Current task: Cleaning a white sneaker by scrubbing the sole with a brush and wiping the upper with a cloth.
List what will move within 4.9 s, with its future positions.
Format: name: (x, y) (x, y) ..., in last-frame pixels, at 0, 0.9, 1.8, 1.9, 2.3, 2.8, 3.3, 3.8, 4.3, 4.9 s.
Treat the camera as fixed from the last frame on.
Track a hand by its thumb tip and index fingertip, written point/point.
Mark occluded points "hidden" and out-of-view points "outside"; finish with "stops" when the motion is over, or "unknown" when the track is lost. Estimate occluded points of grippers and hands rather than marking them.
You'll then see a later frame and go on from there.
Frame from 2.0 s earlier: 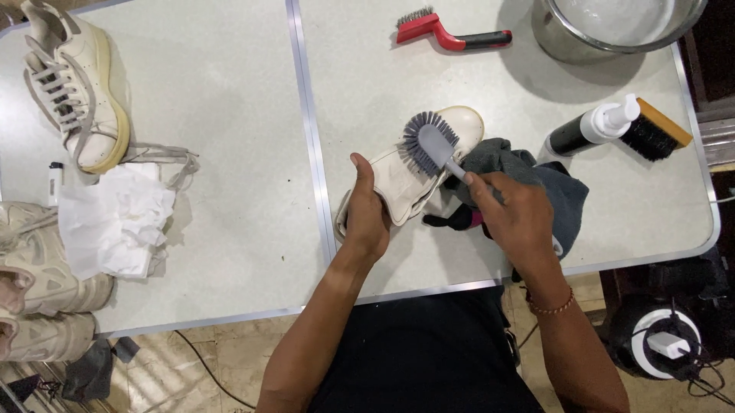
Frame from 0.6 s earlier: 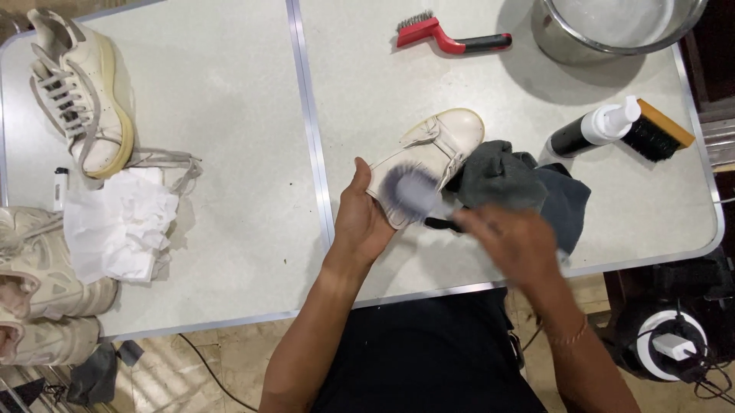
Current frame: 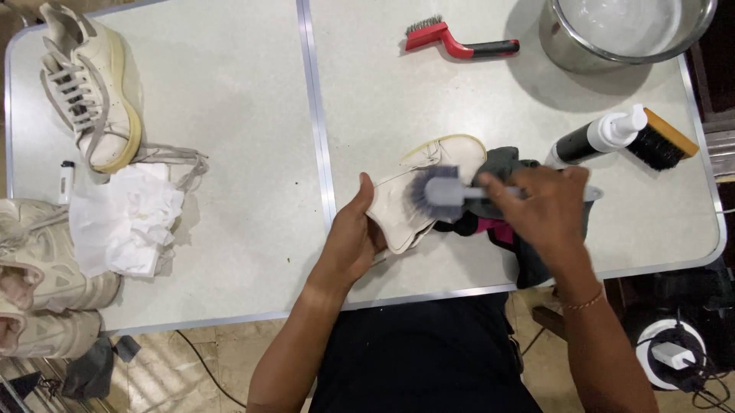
grey round-headed scrub brush: (482, 193) (469, 196) (479, 207) (461, 233) (451, 242) (456, 222) (477, 196) (460, 217) (457, 223) (462, 209)
left hand: (363, 174)/(401, 176) (391, 178)/(416, 179) (380, 173)/(415, 174) (378, 172)/(415, 173) (378, 175)/(417, 176) (379, 174)/(419, 179) (381, 173)/(422, 176) (376, 175)/(417, 182) (373, 174)/(418, 173) (370, 175)/(418, 178)
right hand: (476, 179)/(511, 201) (476, 200)/(514, 229) (479, 220)/(511, 243) (469, 239)/(496, 256) (463, 243)/(484, 261) (462, 234)/(488, 254) (476, 208)/(500, 232) (459, 225)/(483, 244) (462, 226)/(488, 242) (458, 221)/(487, 241)

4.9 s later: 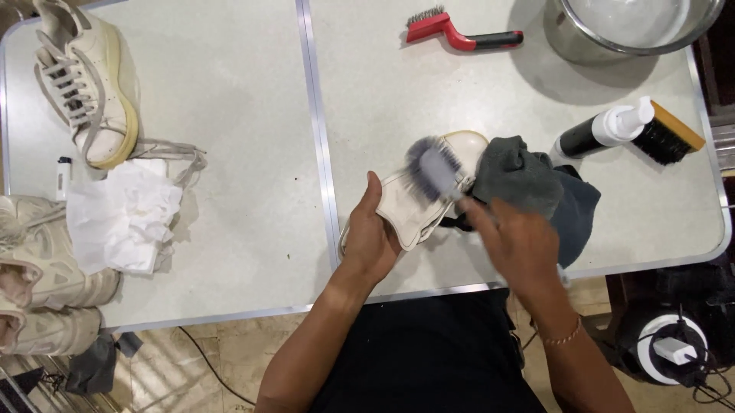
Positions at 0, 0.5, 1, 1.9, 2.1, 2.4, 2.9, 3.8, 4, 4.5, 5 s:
white unlaced sneaker: (416, 193) (422, 184) (421, 183) (415, 192) (413, 193) (411, 196) (415, 196) (420, 193) (414, 196) (399, 216) (392, 196)
grey round-headed scrub brush: (464, 202) (451, 233) (450, 231) (469, 189) (477, 199) (464, 194) (469, 105) (428, 81) stops
dark grey-green cloth: (517, 176) (517, 176) (517, 176) (517, 176) (517, 176) (517, 176) (517, 176) (525, 168) (484, 160) (439, 174) (440, 182)
right hand: (459, 214)/(489, 235) (461, 237)/(478, 248) (456, 238)/(480, 250) (464, 204)/(484, 222) (479, 205)/(503, 227) (465, 204)/(492, 225) (471, 105)/(492, 133) (535, 169)/(540, 153) (473, 174)/(477, 156) (395, 215)/(403, 196) (389, 226)/(400, 215)

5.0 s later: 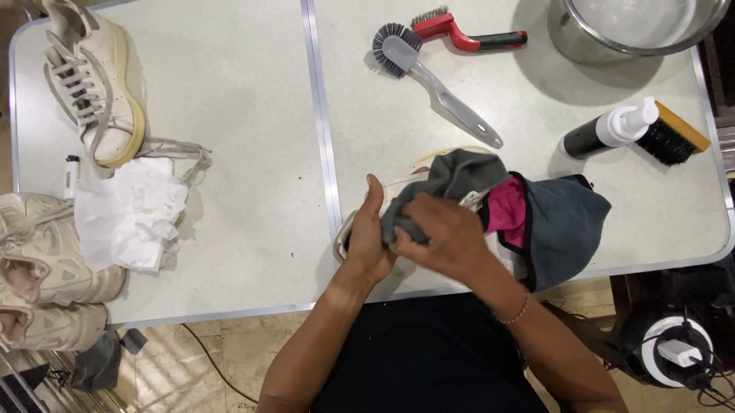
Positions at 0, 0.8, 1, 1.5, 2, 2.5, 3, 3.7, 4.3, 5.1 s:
white unlaced sneaker: (400, 197) (402, 211) (398, 210) (407, 210) (417, 206) (416, 196) (414, 181) (417, 180) (427, 167) (386, 132)
dark grey-green cloth: (448, 184) (458, 176) (459, 180) (481, 174) (497, 183) (489, 199) (455, 207) (453, 213) (446, 220) (454, 203)
left hand: (370, 169)/(422, 180) (369, 168)/(428, 169) (373, 164)/(426, 167) (369, 172)/(427, 161) (384, 180)/(417, 162) (429, 211)/(420, 222) (417, 187)/(409, 210) (431, 198)/(424, 190) (443, 168)/(406, 165) (396, 154)/(372, 134)
right hand: (396, 227)/(407, 217) (429, 176)/(444, 176) (405, 199)/(419, 189) (422, 209)/(443, 210) (531, 175)/(531, 187) (443, 218)/(455, 217) (455, 187)/(465, 170) (440, 197)/(449, 186) (436, 201)/(447, 192) (448, 191)/(451, 182)

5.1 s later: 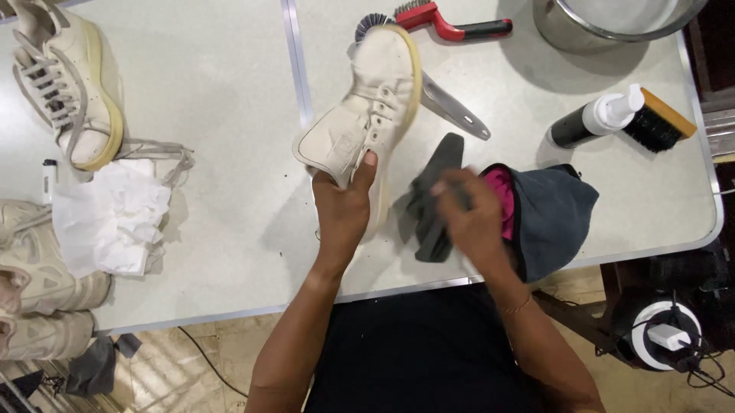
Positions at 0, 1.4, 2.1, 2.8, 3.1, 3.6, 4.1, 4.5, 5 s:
white unlaced sneaker: (365, 126) (385, 160) (376, 125) (376, 117) (379, 119) (382, 106) (388, 103) stops
dark grey-green cloth: (436, 197) (447, 84) stops
blue and pink cloth: (542, 216) (497, 221) (404, 152) (394, 161) (381, 147) (389, 132) stops
left hand: (376, 148)/(352, 129) (404, 111)/(379, 106) (352, 150)/(361, 123) (373, 224)/(361, 188) (421, 170)/(405, 154) (428, 159)/(417, 172) (423, 168)/(413, 170) (427, 160)/(409, 170) (441, 179)/(418, 188)
right hand: (433, 184)/(436, 175) (523, 216)/(515, 190) (442, 114)/(436, 98) (421, 176)/(422, 168) (417, 184)/(413, 170) (440, 176)/(417, 160) (434, 172)/(423, 155) (441, 169)/(428, 159) (450, 164)/(428, 168)

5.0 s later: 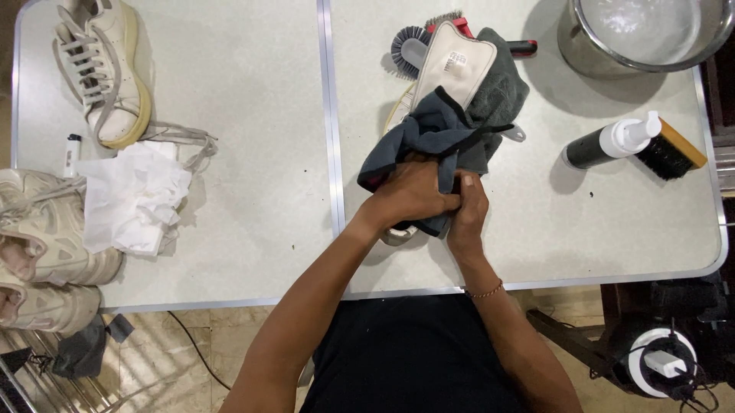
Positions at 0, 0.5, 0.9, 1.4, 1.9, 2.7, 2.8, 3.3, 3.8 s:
white unlaced sneaker: (419, 106) (419, 108) (421, 112) (418, 115) (419, 113) (426, 136) (424, 137) (419, 153) (420, 144)
blue and pink cloth: (423, 140) (416, 142) (413, 145) (410, 150) (408, 148) (405, 180) (404, 183) (390, 197) (398, 190)
left hand: (464, 187)/(440, 194) (449, 178)/(429, 180) (464, 204)/(429, 169) (452, 195)/(419, 191) (457, 196)/(424, 178) (437, 256)/(416, 189) (436, 263)/(414, 189) (427, 243)/(401, 219) (428, 227)/(415, 206)
right hand: (472, 175)/(449, 176) (466, 176)/(448, 175) (466, 185)/(443, 176) (463, 178)/(442, 180) (464, 177)/(442, 181) (477, 184)/(440, 186) (472, 183)/(440, 189) (466, 187)/(442, 200) (461, 187)/(437, 188)

